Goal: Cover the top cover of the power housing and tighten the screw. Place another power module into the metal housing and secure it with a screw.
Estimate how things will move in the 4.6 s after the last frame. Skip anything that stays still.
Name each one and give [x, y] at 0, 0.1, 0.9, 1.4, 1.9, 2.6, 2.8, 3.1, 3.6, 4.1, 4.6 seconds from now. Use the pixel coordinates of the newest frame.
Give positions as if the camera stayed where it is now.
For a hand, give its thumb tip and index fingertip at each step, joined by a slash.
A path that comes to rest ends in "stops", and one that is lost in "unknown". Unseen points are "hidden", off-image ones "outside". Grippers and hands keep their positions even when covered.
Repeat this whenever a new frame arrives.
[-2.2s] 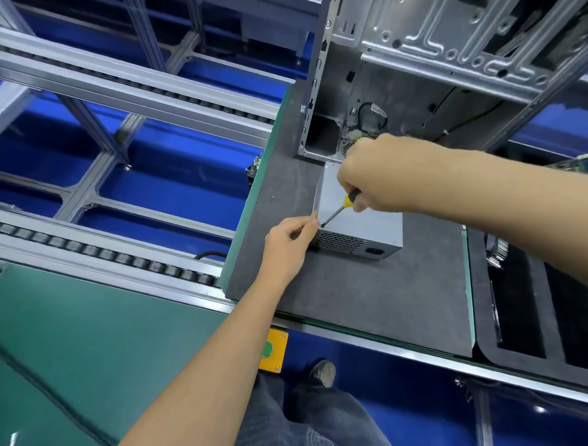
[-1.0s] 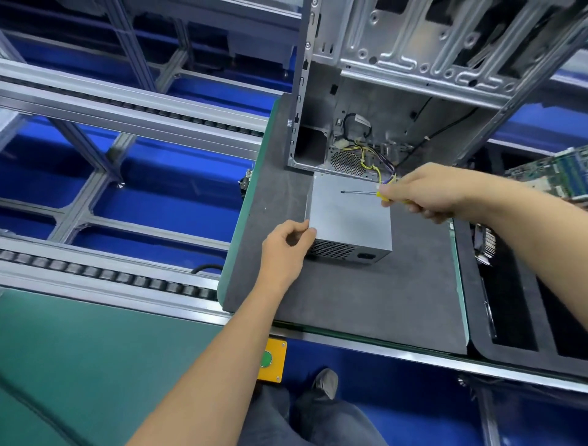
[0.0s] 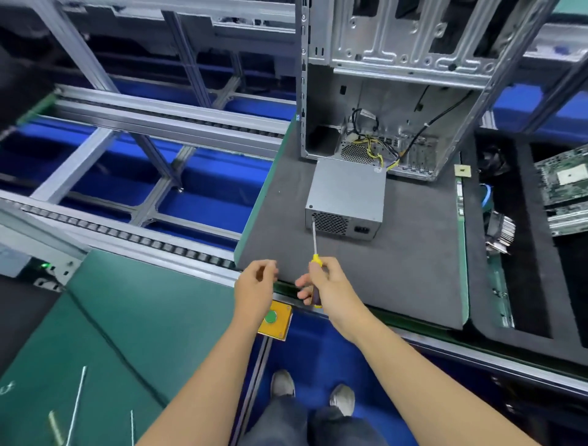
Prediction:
yellow and black screwdriver: [317, 261] [300, 276] [332, 291] [426, 270] [489, 251] [482, 256] [478, 254] [483, 254] [468, 263] [439, 269] [404, 269]
left hand: [272, 263]/[278, 265] [266, 284]/[265, 284] [273, 316]/[262, 308] [363, 247]/[363, 244] [429, 241]/[431, 243] [428, 238]/[431, 244] [428, 238]/[431, 243] [431, 235]/[433, 241] [404, 236]/[406, 242] [381, 243]/[385, 248] [359, 241]/[364, 242]
right hand: [310, 263]/[308, 266] [286, 282]/[292, 283] [320, 292]/[323, 307] [407, 264]/[397, 272] [463, 247]/[450, 255] [455, 251]/[448, 262] [455, 251]/[445, 262] [459, 252]/[450, 258] [449, 270]/[443, 265] [420, 278]/[418, 273] [387, 276]/[388, 282]

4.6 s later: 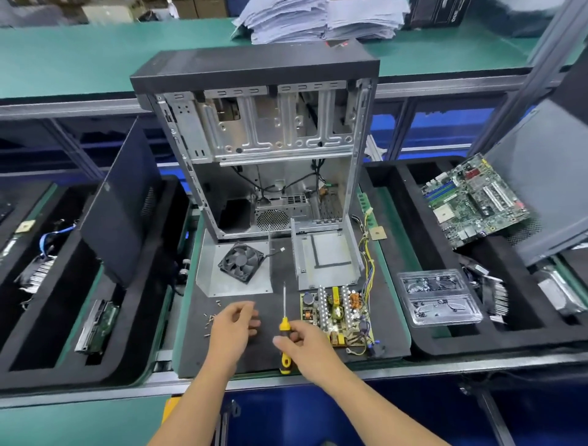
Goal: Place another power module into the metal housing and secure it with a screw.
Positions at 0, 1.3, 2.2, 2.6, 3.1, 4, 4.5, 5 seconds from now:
yellow and black screwdriver: [285, 326] [232, 315] [227, 306] stops
power module circuit board with wires: [334, 315] [334, 315] [318, 325] [342, 322] [412, 270] [407, 282] [358, 304] [319, 289]
U-shaped metal power housing base: [326, 255] [326, 255] [326, 255] [326, 255] [310, 260] [322, 283] [312, 296] [303, 297]
left hand: [248, 305]/[253, 305] [180, 323]/[165, 309] [186, 307]/[184, 300] [194, 298]/[196, 291] [261, 263]/[253, 260] [284, 265]/[264, 238] [281, 311]/[268, 303] [272, 321]/[270, 315]
right hand: [275, 336]/[280, 340] [219, 316]/[231, 304] [267, 307]/[300, 279] [295, 297]/[324, 274] [385, 253]/[362, 254] [378, 255]/[387, 236] [334, 272]/[359, 257] [289, 263]/[311, 249]

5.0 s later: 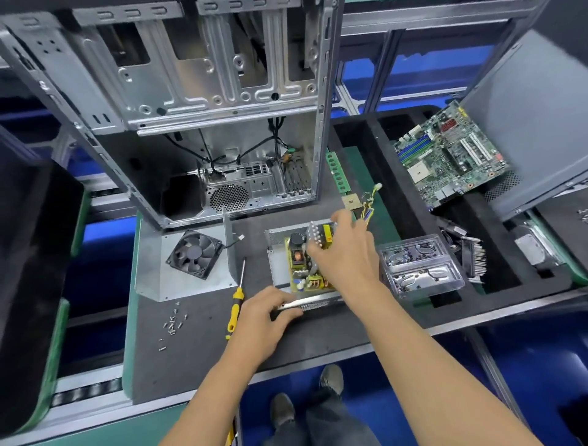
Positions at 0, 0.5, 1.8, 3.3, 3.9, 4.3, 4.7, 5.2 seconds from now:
power module circuit board with wires: [316, 257] [293, 262] [296, 260] [308, 256] [306, 259] [306, 258] [307, 259] [307, 251]
U-shaped metal power housing base: [299, 267] [305, 270] [309, 267] [309, 267] [308, 265] [308, 264] [308, 265] [306, 258]
left hand: [298, 310]/[296, 304] [298, 308]/[298, 298] [297, 306]/[300, 297] [328, 301]/[322, 277] [325, 300]/[331, 293] [327, 299]/[334, 293] [327, 298]/[333, 294] [320, 289]/[323, 289]
right hand: [310, 242]/[333, 223] [284, 252]/[306, 238] [287, 253]/[311, 243] [340, 282]/[348, 287] [337, 290]/[344, 290] [343, 289]/[348, 293] [342, 286]/[345, 296] [350, 291]/[352, 286]

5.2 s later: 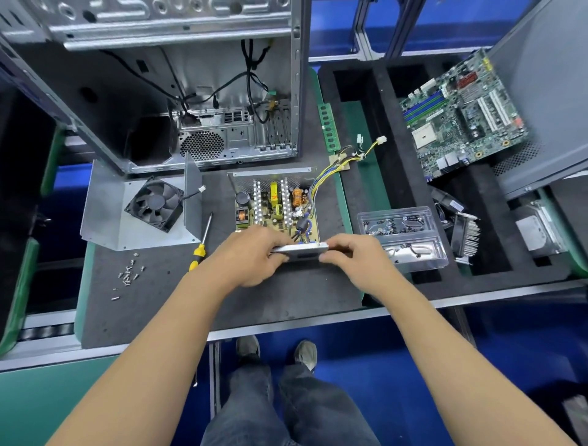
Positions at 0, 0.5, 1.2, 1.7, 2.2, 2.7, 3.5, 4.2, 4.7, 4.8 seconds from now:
power module circuit board with wires: [276, 211] [276, 212] [277, 220] [282, 220] [281, 211] stops
left hand: [285, 254]/[289, 253] [297, 265]/[296, 252] [300, 248]/[297, 235] [207, 229]/[212, 236] [96, 275]/[102, 267] [98, 274]/[105, 265] [109, 258]/[113, 258] [104, 257]/[112, 251] [89, 271]/[93, 263] [89, 270]/[94, 264]
right hand: [319, 259]/[321, 253] [358, 188]/[352, 192] [358, 162]/[352, 153] [342, 145]/[347, 130] [168, 237]/[161, 230] [141, 262]/[150, 263] [136, 251]/[137, 252] [109, 258]/[88, 260] [124, 280]/[130, 278] [124, 278]/[130, 275]

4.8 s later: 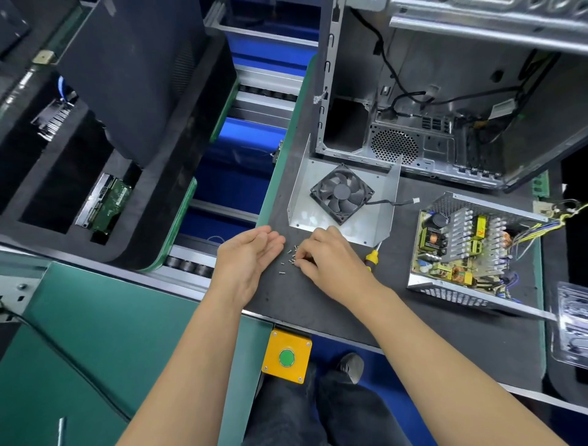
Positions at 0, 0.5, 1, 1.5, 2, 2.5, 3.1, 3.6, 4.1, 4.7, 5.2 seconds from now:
yellow and black screwdriver: [372, 257] [372, 257] [372, 257] [372, 257] [372, 257] [372, 257] [372, 257] hidden hidden [393, 265] outside
small bunch of screws: hidden [278, 247] [261, 241] [281, 242] [313, 243] [370, 235] [423, 238] [433, 244] hidden hidden hidden
left hand: [265, 236]/[270, 231] [278, 226]/[291, 233] [255, 226]/[270, 231] [249, 214]/[289, 231] [291, 217]/[317, 233] [323, 190]/[376, 222] [383, 182]/[433, 224] [441, 225]/[452, 233] [429, 233]/[432, 233] [354, 235]/[360, 232] [485, 248]/[492, 238]
right hand: [295, 255]/[298, 254] [295, 235]/[292, 237] [289, 245]/[289, 246] [305, 234]/[302, 223] [330, 235]/[325, 226] [385, 237]/[381, 228] [436, 237]/[432, 234] [448, 233]/[454, 235] [448, 229]/[439, 226] [383, 293]/[380, 272] outside

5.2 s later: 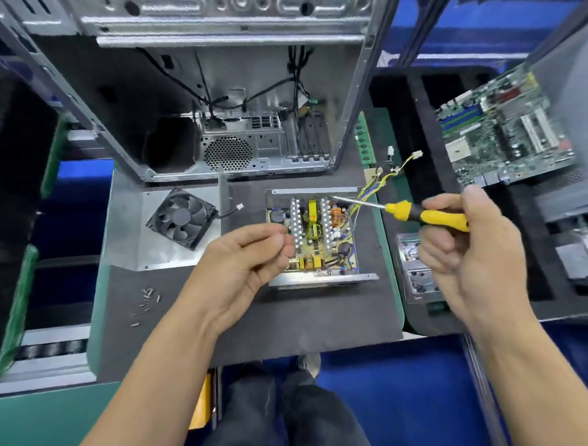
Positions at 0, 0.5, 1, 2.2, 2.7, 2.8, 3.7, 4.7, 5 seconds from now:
yellow and black screwdriver: [401, 211] [376, 221] [367, 218] [402, 221] [400, 228] [400, 229] [373, 239] [370, 243] [365, 244]
left hand: [281, 242]/[285, 230] [297, 228]/[303, 216] [299, 228]/[301, 215] [326, 252]/[310, 274] [345, 308]/[327, 277] [346, 308]/[324, 277] [354, 301]/[326, 274] [345, 311]/[328, 275] [347, 310]/[328, 275]
right hand: [459, 185]/[427, 208] [432, 185]/[396, 211] [428, 179]/[379, 210] [417, 197]/[408, 215] [412, 206]/[405, 221] [411, 206]/[404, 223] [364, 231]/[370, 242] [358, 240]/[370, 247] [351, 241]/[364, 248]

